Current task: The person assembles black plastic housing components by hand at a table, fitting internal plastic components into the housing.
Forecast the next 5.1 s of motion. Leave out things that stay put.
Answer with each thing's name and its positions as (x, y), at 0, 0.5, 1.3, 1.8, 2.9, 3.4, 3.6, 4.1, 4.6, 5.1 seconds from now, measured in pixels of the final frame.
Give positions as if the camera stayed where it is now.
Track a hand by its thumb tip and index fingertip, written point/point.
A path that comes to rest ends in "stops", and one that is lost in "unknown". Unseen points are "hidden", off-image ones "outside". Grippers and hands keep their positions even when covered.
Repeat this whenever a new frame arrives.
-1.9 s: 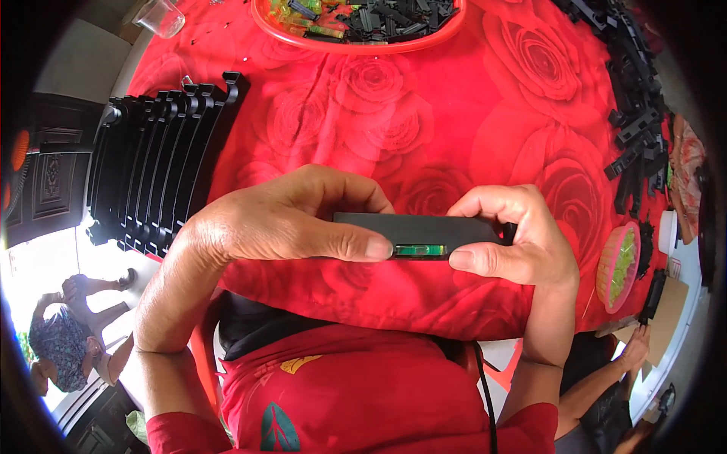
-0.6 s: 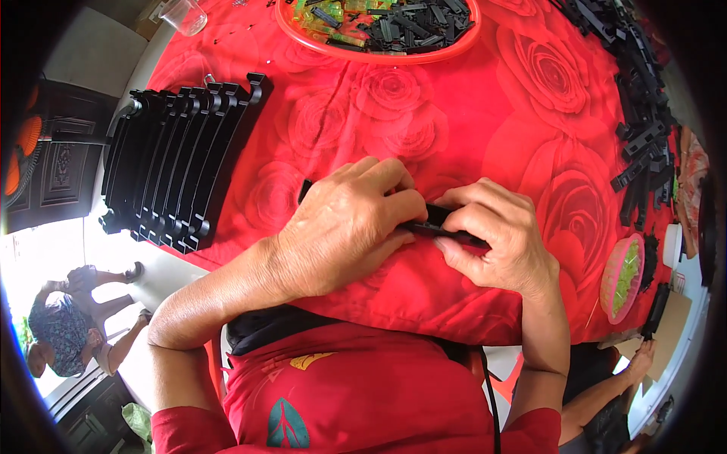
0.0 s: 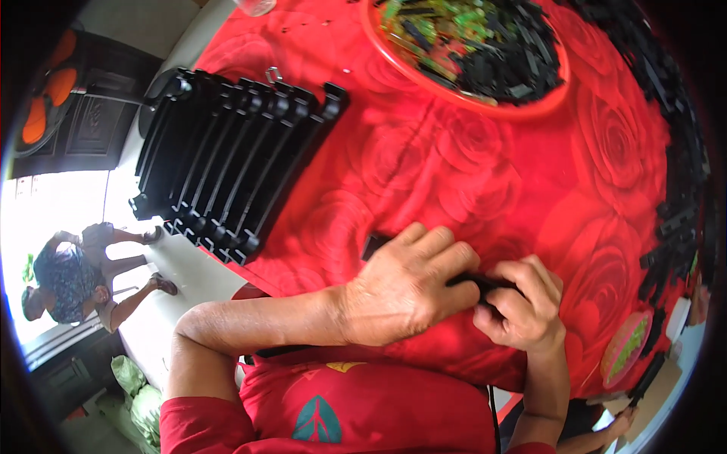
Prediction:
long black plastic housing: (471, 281) (476, 276) (445, 266) (444, 277) (454, 285) (453, 291) (456, 290) (456, 286) (464, 280) (477, 260)
left hand: (446, 306)/(466, 292) (456, 311)/(462, 293) (409, 298)/(438, 268) (397, 284)/(428, 275) (439, 288)/(438, 258) (439, 289)/(437, 265) (442, 286)/(442, 262) (441, 284)/(442, 257) (443, 290)/(450, 262) (438, 271)/(465, 262)
right hand: (478, 297)/(495, 295) (487, 292)/(501, 294) (484, 287)/(493, 285) (480, 292)/(485, 285) (477, 297)/(480, 289) (471, 303)/(478, 295) (475, 301)/(481, 297) (471, 298)/(477, 295) (471, 293)/(481, 293) (484, 274)/(494, 274)

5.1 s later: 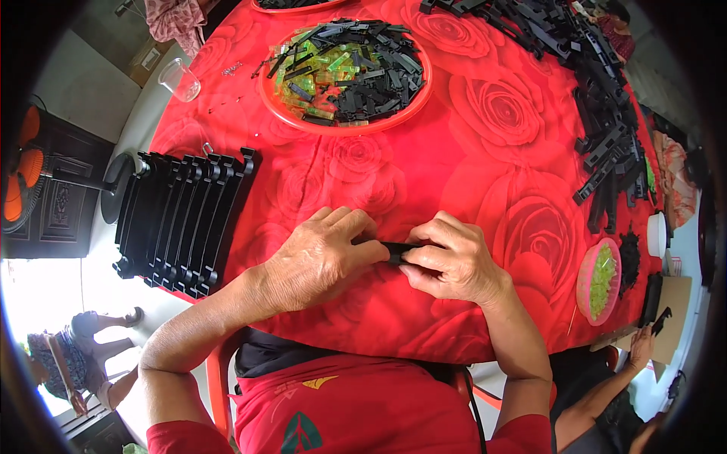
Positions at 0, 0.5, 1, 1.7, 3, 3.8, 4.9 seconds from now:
long black plastic housing: (393, 252) (396, 257) (383, 258) (383, 266) (397, 267) (399, 270) (380, 191)
left hand: (362, 270)/(381, 255) (356, 272)/(380, 260) (338, 277)/(361, 255) (341, 285)/(360, 267) (372, 273)/(376, 257) (378, 278)/(383, 264) (397, 194)/(393, 194)
right hand: (407, 262)/(412, 258) (407, 267)/(408, 263) (415, 265)/(416, 259) (417, 276)/(417, 263) (415, 273)/(420, 247) (418, 278)/(419, 252) (393, 225)/(370, 136)

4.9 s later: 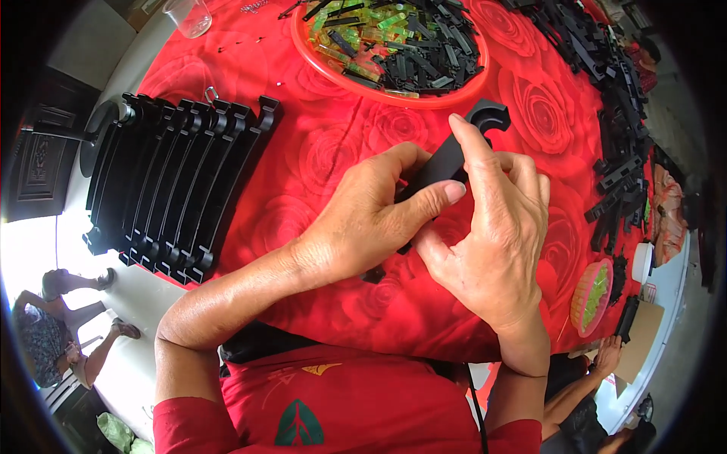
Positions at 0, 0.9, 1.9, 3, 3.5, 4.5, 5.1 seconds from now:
long black plastic housing: (432, 179) (430, 183) (430, 191) (420, 177) (429, 177) (426, 274) (420, 268)
left hand: (453, 187)/(437, 182) (450, 201)/(426, 178) (441, 213)/(427, 186) (422, 193)/(416, 173) (437, 194)/(429, 177) (403, 289)/(432, 242) (403, 299)/(404, 287)
right hand: (435, 218)/(448, 117) (420, 217)/(438, 136) (416, 224)/(444, 146) (452, 220)/(444, 160) (445, 195)/(445, 171) (423, 187)/(418, 190) (412, 202)/(413, 197)

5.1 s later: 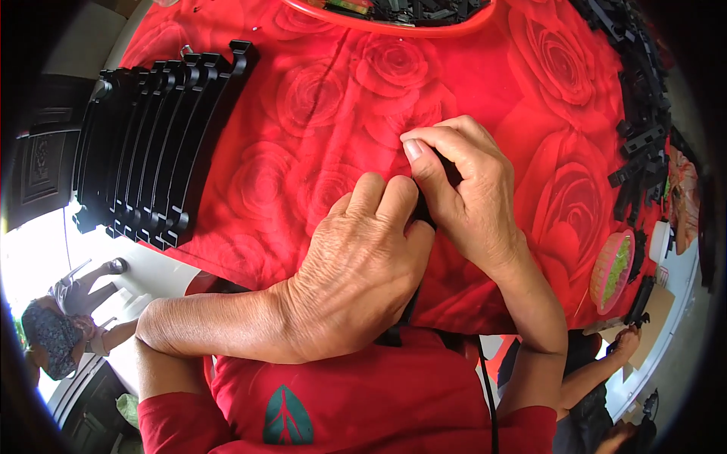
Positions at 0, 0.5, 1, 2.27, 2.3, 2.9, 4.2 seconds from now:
long black plastic housing: (423, 221) (425, 247) (427, 245) (426, 238) (428, 240) (440, 237) (417, 168)
left hand: (404, 258)/(405, 244) (401, 268)/(415, 237) (406, 258)/(413, 230) (416, 257)/(419, 242) (418, 258)/(421, 243) (425, 257)/(423, 239) (384, 206)/(385, 171)
right hand: (411, 143)/(413, 138) (419, 145)/(414, 144) (421, 148)/(415, 144) (470, 249)/(467, 217) (471, 250)/(468, 220) (470, 255)/(464, 238) (461, 206)/(455, 192)

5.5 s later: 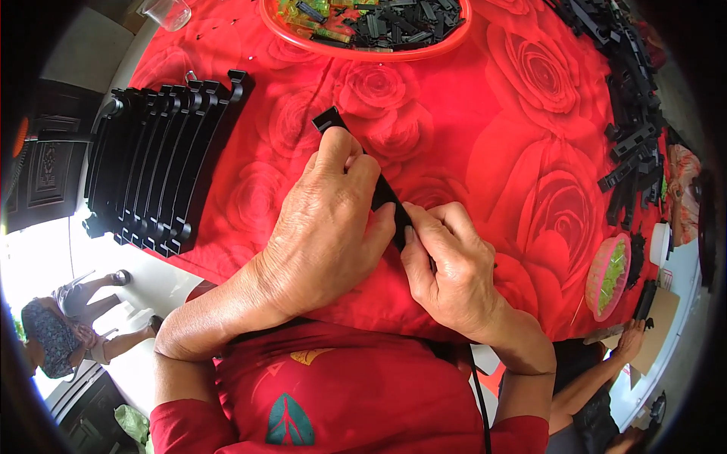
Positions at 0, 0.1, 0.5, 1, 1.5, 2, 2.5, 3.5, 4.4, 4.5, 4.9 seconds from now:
long black plastic housing: (384, 195) (385, 193) (384, 200) (399, 224) (424, 234) (428, 232) (398, 226) (394, 263) (387, 225) (398, 240) (389, 268)
left hand: (380, 207)/(366, 184) (381, 208)/(368, 183) (378, 217)/(369, 184) (389, 256)/(380, 203) (404, 260)/(388, 240) (411, 251)/(393, 240) (402, 181)/(383, 137) (416, 212)/(403, 160) (392, 254)/(397, 219) (385, 263)/(402, 228) (362, 281)/(387, 260)
right hand: (409, 235)/(409, 207) (410, 235)/(408, 207) (419, 230)/(414, 205) (448, 202)/(469, 166) (455, 205)/(464, 177) (445, 250)/(450, 217) (406, 250)/(416, 209) (393, 296)/(394, 242) (422, 258)/(433, 196) (455, 239)/(487, 171) (433, 274)/(430, 234)

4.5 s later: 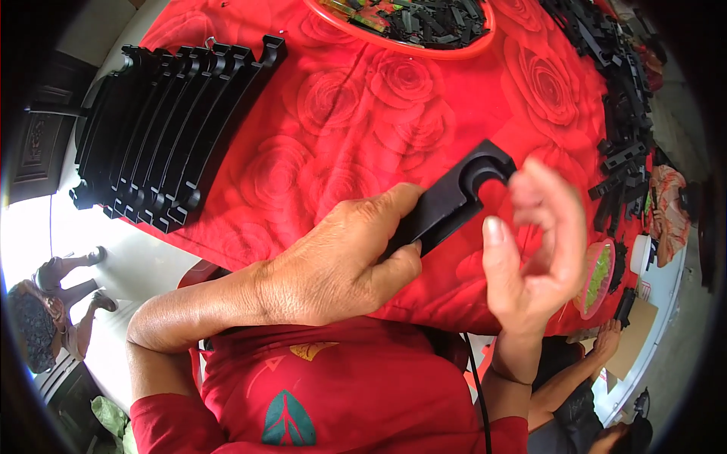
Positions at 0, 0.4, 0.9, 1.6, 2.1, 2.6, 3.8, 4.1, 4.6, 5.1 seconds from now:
long black plastic housing: (420, 225) (409, 253) (409, 268) (400, 269) (397, 264) (396, 265) (380, 218) (379, 220) (394, 195) (425, 190)
left hand: (408, 246)/(422, 214) (382, 265)/(403, 246) (387, 283)/(401, 266) (369, 278)/(372, 266) (367, 272)/(373, 259) (365, 274)/(373, 262) (365, 230)/(357, 207) (362, 224)/(356, 207) (385, 217)/(374, 187) (412, 213)/(395, 188)
right hand: (480, 224)/(515, 165) (454, 258)/(452, 221) (434, 284)/(440, 266) (420, 278)/(419, 263) (418, 278)/(411, 258) (415, 276)/(409, 260) (411, 254)/(412, 235) (389, 272)/(401, 230) (394, 257)/(415, 214) (405, 239)/(438, 195)

